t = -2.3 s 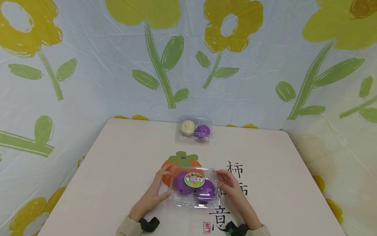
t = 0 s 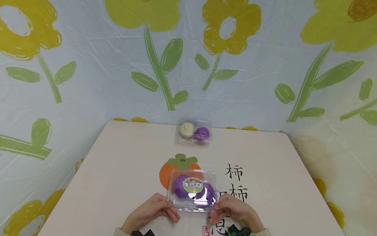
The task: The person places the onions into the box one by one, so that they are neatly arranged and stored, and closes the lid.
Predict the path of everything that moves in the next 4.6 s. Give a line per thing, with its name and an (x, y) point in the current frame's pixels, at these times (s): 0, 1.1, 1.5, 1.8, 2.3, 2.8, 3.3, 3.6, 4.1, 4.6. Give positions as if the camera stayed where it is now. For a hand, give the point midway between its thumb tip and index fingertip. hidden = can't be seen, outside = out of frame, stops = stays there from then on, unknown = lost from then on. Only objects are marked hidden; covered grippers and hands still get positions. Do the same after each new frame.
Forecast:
clear plastic box with sticker label and two purple onions: (192, 190) (193, 190) (193, 190) (193, 190) (193, 188) (193, 181) (194, 174) (194, 168) (195, 159) (195, 157)
left hand: (175, 211) (165, 195) (170, 187) (175, 192) (176, 189) (178, 182) (178, 175) (179, 169) (180, 160) (179, 157)
right hand: (215, 213) (224, 197) (218, 187) (211, 194) (210, 191) (210, 184) (210, 175) (210, 169) (211, 161) (210, 158)

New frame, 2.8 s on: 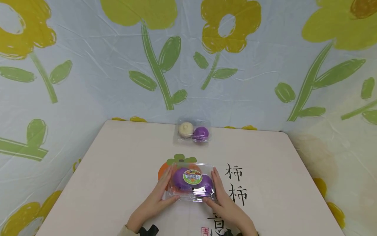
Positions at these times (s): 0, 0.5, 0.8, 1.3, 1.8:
clear plastic box with sticker label and two purple onions: (191, 182) (192, 175) (193, 169) (194, 160) (194, 157)
left hand: (176, 183) (176, 176) (178, 170) (179, 161) (178, 158)
right hand: (209, 185) (209, 176) (209, 170) (210, 161) (209, 158)

